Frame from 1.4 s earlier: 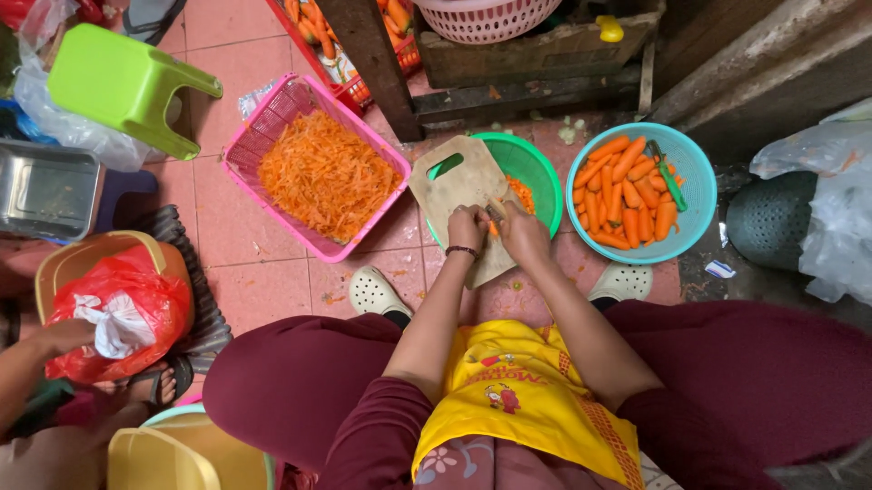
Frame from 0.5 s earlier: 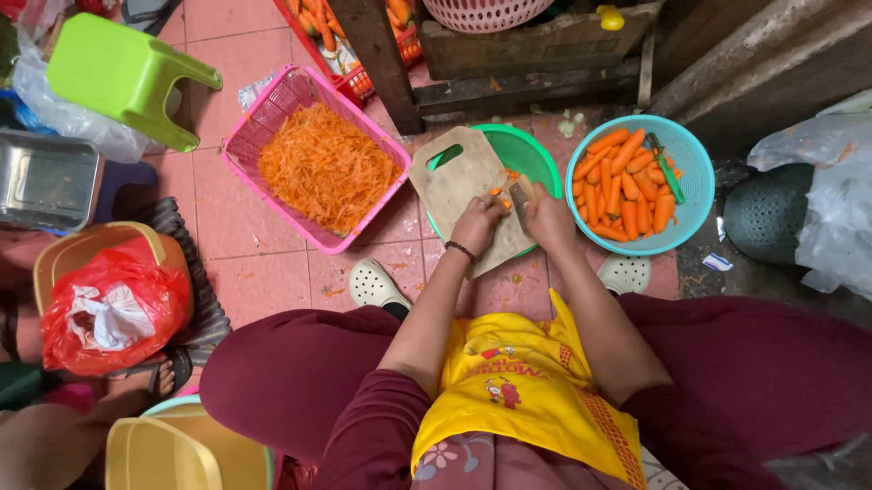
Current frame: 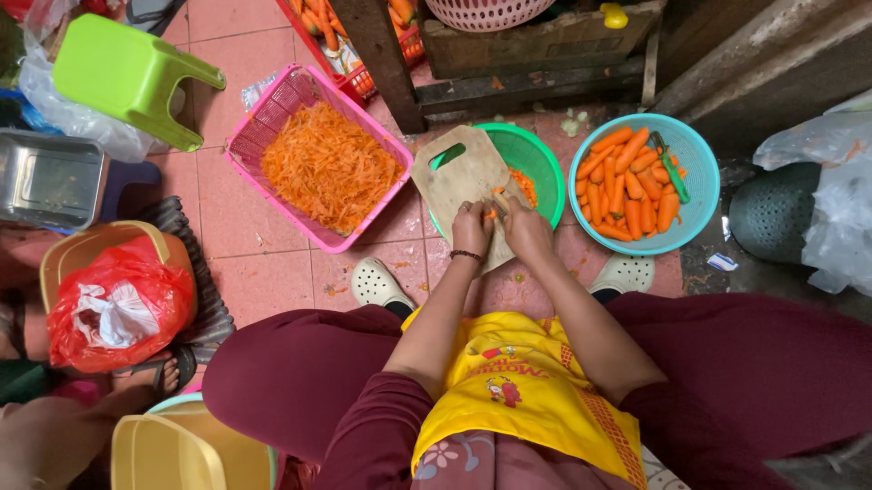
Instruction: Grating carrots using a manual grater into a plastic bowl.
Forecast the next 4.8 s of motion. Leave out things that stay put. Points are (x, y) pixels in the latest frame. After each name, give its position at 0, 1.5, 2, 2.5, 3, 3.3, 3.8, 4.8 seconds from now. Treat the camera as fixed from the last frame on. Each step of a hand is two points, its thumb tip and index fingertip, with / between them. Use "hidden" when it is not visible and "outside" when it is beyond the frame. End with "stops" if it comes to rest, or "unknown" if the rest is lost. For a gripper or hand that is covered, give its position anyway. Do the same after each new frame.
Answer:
crinkle cutter with wooden handle: (500, 203) (561, 173) (604, 191) (605, 185) (604, 181) (547, 182) (516, 195) (510, 191)
small carrot piece: (492, 214) (539, 169) hidden hidden hidden hidden hidden hidden
peeled carrot: hidden hidden hidden hidden hidden (525, 185) (507, 218) (503, 206)
left hand: (491, 218)/(486, 215) (543, 178)/(535, 147) (542, 186)/(544, 166) (533, 187)/(535, 172) (525, 190)/(527, 177) (525, 187)/(527, 180) (500, 208)/(502, 201) (507, 211)/(505, 197)
right hand: (508, 219)/(509, 204) (567, 180)/(570, 171) (601, 191)/(610, 192) (599, 191)/(611, 187) (596, 191)/(607, 179) (550, 192)/(549, 181) (519, 211)/(523, 195) (519, 204)/(516, 192)

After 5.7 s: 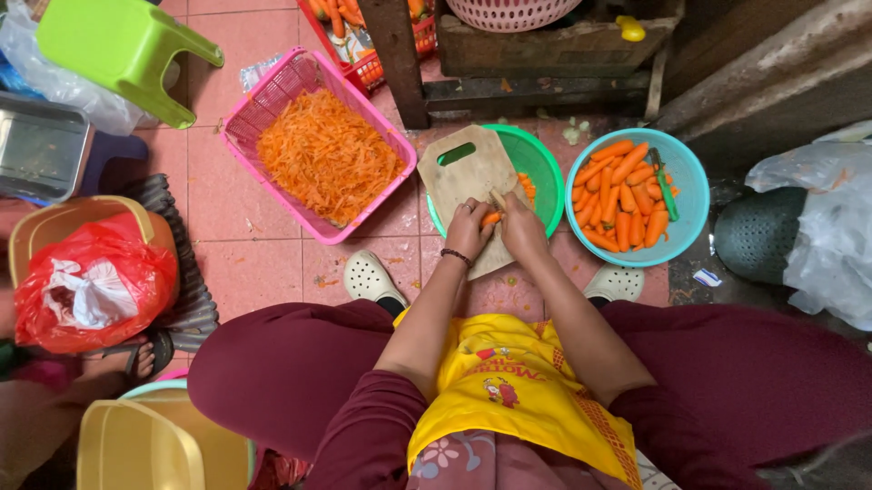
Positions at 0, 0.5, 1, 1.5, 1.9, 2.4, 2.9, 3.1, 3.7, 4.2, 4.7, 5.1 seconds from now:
crinkle cutter with wooden handle: (499, 201) (496, 202) (496, 204) (494, 204) (497, 206) (502, 208) (499, 204) (496, 203) (493, 207) (494, 209) (492, 209) (529, 201)
right hand: (507, 218)/(507, 206) (505, 216)/(505, 203) (507, 227)/(506, 211) (506, 223)/(505, 210) (509, 224)/(506, 208) (512, 232)/(509, 208) (512, 223)/(506, 202) (510, 222)/(501, 205) (511, 232)/(502, 208) (505, 223)/(501, 207) (506, 230)/(501, 207) (536, 207)/(546, 203)

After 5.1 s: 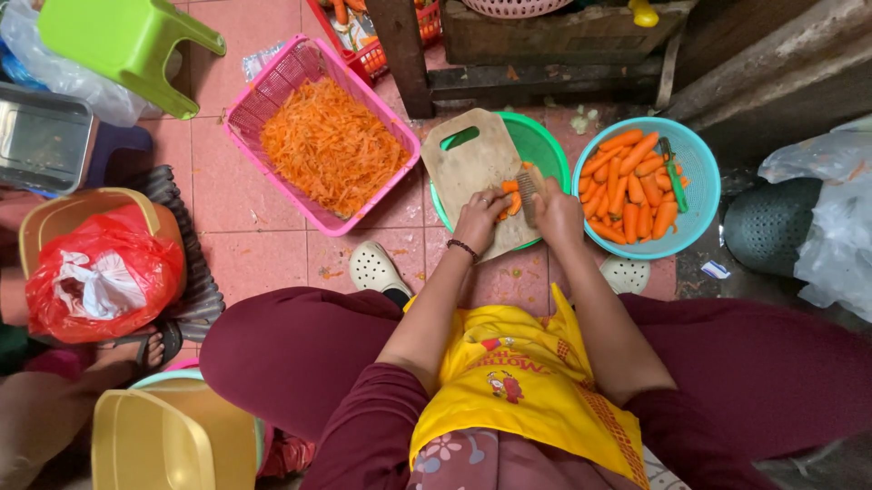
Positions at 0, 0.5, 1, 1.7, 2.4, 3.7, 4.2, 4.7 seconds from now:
crinkle cutter with wooden handle: (530, 192) (508, 198) (501, 198) (501, 205) (497, 202) (523, 194) (516, 197) (507, 195)
left hand: (499, 213)/(510, 204) (499, 220)/(493, 205) (501, 216)/(498, 210) (497, 222)/(494, 216) (497, 215)/(492, 215) (488, 212)/(495, 199) (502, 207)/(501, 198) (506, 213)/(501, 208)
right hand: (537, 198)/(547, 193) (516, 215)/(517, 207) (512, 214)/(510, 198) (514, 218)/(514, 202) (509, 221)/(504, 202) (527, 202)/(531, 189) (523, 209)/(526, 197) (516, 215)/(519, 201)

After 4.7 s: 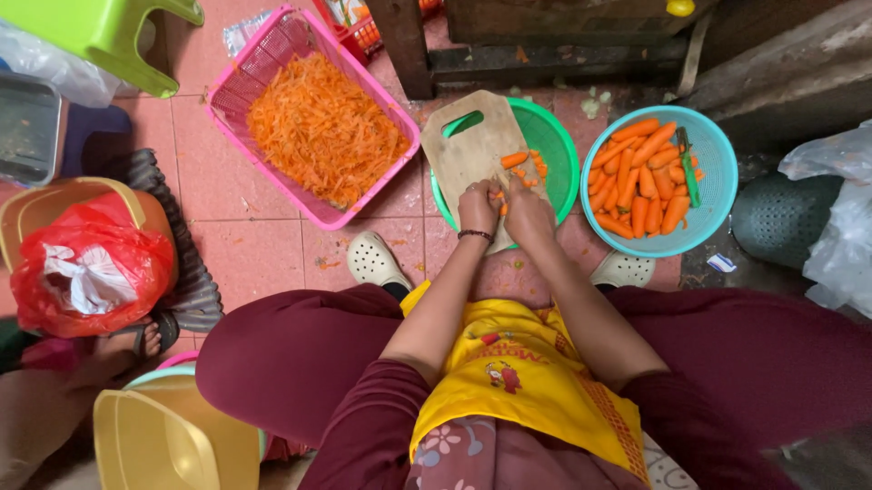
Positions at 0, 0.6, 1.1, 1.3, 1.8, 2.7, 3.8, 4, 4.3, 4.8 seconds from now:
crinkle cutter with wooden handle: (503, 182) (501, 182) (514, 183) (527, 184) (507, 183) (500, 188) (484, 212) (493, 197) (532, 164) (510, 178)
short carrot chunk: (514, 159) (514, 159) (514, 159) (514, 159) (514, 159) (514, 159) (517, 154) (510, 148) (496, 181) (505, 194)
left hand: (501, 200)/(496, 195) (487, 193)/(490, 194) (487, 193)/(491, 188) (502, 200)/(507, 196) (498, 205)/(494, 193) (490, 202)/(489, 198) (503, 155)/(504, 141) (499, 157)/(498, 144) (489, 186)/(493, 177) (495, 194)/(493, 185)
right hand: (512, 204)/(515, 189) (512, 204)/(512, 186) (522, 194)/(529, 182) (528, 185)/(543, 174) (512, 204)/(516, 195) (505, 206)/(510, 192) (490, 222)/(490, 207) (498, 208)/(498, 195) (538, 175)/(541, 164) (517, 194)/(522, 182)

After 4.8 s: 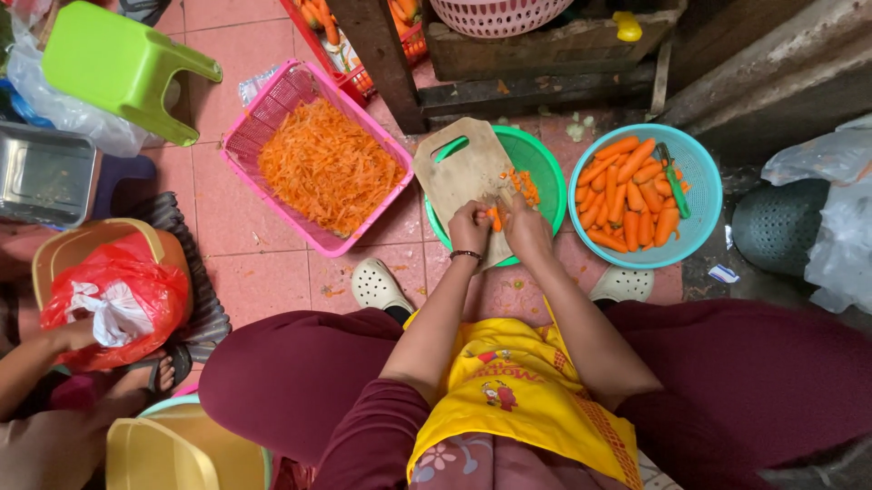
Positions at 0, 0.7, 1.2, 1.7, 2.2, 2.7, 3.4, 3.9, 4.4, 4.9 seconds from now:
short carrot chunk: (495, 218) (493, 218) (491, 217) (492, 217) (490, 221) (490, 223) (493, 221) (488, 222) (487, 221) (489, 235)
left hand: (491, 219)/(488, 211) (489, 221)/(487, 214) (491, 223)/(489, 218) (492, 220)/(488, 213) (489, 222)/(485, 217) (485, 220)/(484, 217) (485, 216)/(484, 210) (489, 228)/(486, 217) (489, 223)/(487, 220) (488, 235)/(488, 232)
right hand: (510, 218)/(515, 206) (506, 221)/(504, 205) (506, 221)/(506, 209) (506, 223)/(511, 211) (503, 223)/(504, 211) (503, 225)/(504, 214) (510, 213)/(516, 198) (510, 223)/(512, 211) (506, 224)/(506, 213) (506, 233)/(507, 224)

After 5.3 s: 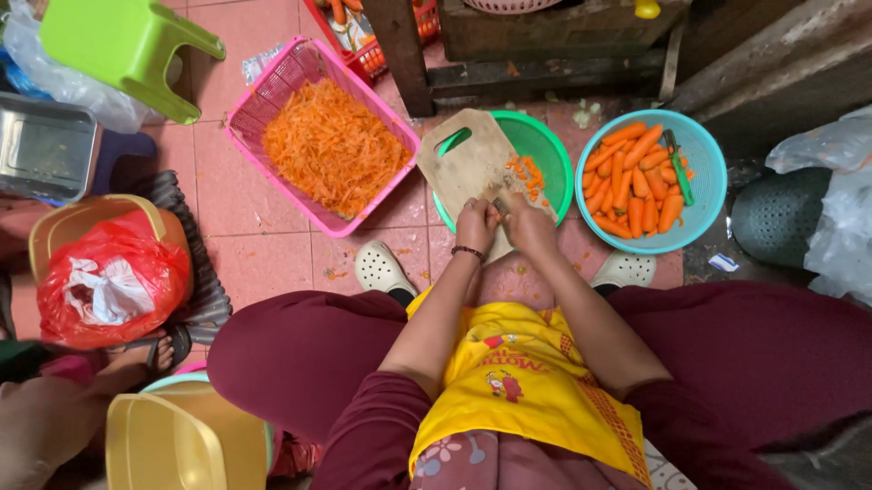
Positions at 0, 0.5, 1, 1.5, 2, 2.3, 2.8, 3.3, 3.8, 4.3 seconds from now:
wooden cutting board: (481, 180) (481, 180) (481, 180) (481, 180) (481, 180) (481, 180) (481, 180) (481, 180) (486, 182) (484, 201)
crinkle cutter with wooden handle: (501, 203) (539, 195) (507, 194) (496, 197) (500, 195) (522, 188) (497, 195) (498, 198) (482, 214) (492, 183)
left hand: (497, 218)/(492, 216) (516, 199)/(511, 197) (482, 198)/(484, 188) (488, 212)/(486, 207) (486, 210)/(486, 204) (485, 212)/(484, 207) (493, 214)/(491, 210) (490, 214)/(487, 213) (462, 210)/(429, 174) (460, 222)/(417, 176)
right hand: (506, 217)/(513, 209) (542, 197)/(549, 187) (514, 207)/(518, 196) (503, 215)/(503, 202) (508, 209)/(511, 196) (527, 201)/(533, 192) (507, 213)/(506, 199) (507, 215)/(509, 201) (489, 222)/(488, 210) (494, 184)/(498, 176)

